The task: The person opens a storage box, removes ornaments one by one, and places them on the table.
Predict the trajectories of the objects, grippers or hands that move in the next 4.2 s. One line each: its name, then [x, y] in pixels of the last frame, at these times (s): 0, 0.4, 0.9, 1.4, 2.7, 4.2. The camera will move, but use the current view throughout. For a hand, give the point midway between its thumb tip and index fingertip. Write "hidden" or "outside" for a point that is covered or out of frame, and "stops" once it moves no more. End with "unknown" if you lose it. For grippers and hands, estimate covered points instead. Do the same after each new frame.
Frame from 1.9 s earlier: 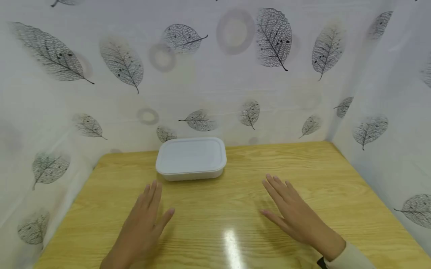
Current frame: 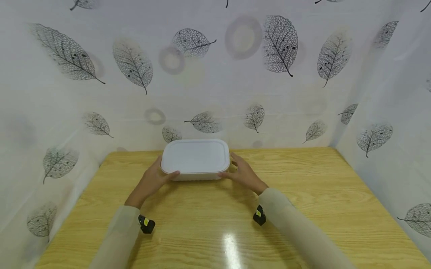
white plastic box lid: [196, 156] [195, 156] [196, 156] [195, 155] [200, 170] [204, 204]
right hand: [223, 162] [222, 162] [223, 162] [223, 161] [234, 177] [243, 211]

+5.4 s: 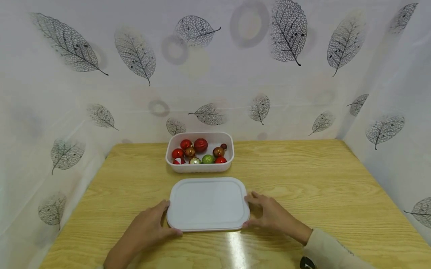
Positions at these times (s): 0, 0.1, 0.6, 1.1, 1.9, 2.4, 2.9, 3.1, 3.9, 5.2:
left hand: [176, 219] [176, 219] [177, 219] [176, 208] [164, 164] [166, 157] stops
right hand: [244, 212] [244, 212] [244, 211] [246, 209] [239, 185] [229, 164] [220, 151] [217, 149] [216, 148] [212, 152]

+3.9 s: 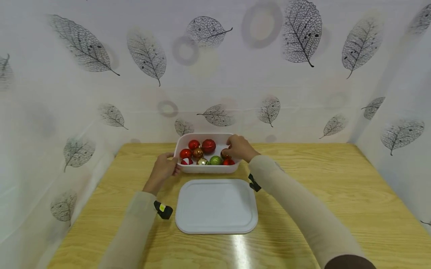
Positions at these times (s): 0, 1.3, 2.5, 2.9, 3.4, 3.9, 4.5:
shiny bronze ball ornament: [226, 154] [220, 153] [220, 150] [223, 143] [233, 136] [248, 138] [256, 147]
right hand: [225, 149] [220, 153] [221, 151] [222, 143] [233, 135] [247, 137] [256, 146]

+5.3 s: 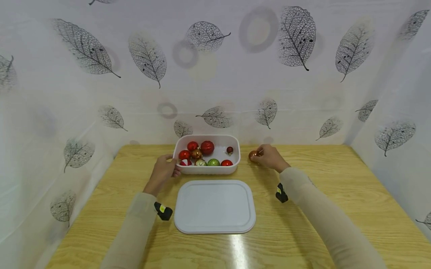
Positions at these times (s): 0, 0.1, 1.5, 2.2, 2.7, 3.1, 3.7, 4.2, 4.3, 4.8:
right hand: [255, 155] [255, 156] [257, 146] [242, 139] [228, 141] [225, 145] [226, 148] stops

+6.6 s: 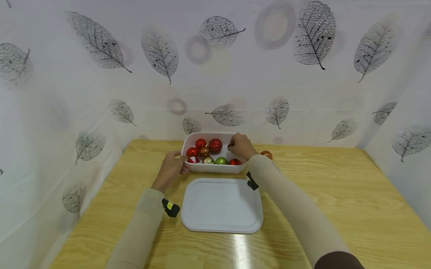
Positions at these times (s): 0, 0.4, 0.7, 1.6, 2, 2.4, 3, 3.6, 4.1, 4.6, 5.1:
small dark red ball ornament: [230, 146] [234, 140] [238, 137] [270, 140] [278, 146] [279, 154] [278, 157] stops
right hand: [229, 147] [231, 143] [236, 140] [268, 141] [276, 149] [277, 155] [277, 158] [278, 156] [278, 145] [265, 142] [249, 146]

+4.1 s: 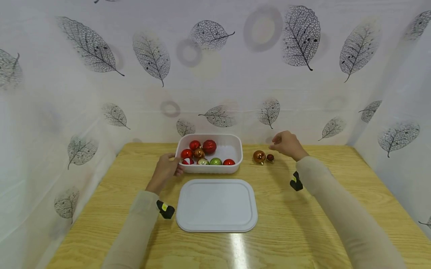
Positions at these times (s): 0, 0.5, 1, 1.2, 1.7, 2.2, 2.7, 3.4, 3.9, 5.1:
shiny red ball ornament: [229, 162] [229, 162] [229, 162] [229, 162] [229, 162] [229, 162] [225, 162] [222, 162] [222, 161] [236, 147]
right hand: [270, 145] [258, 142] [242, 146] [237, 149] [226, 154] [225, 159] [222, 159] [220, 162] [221, 162] [234, 148]

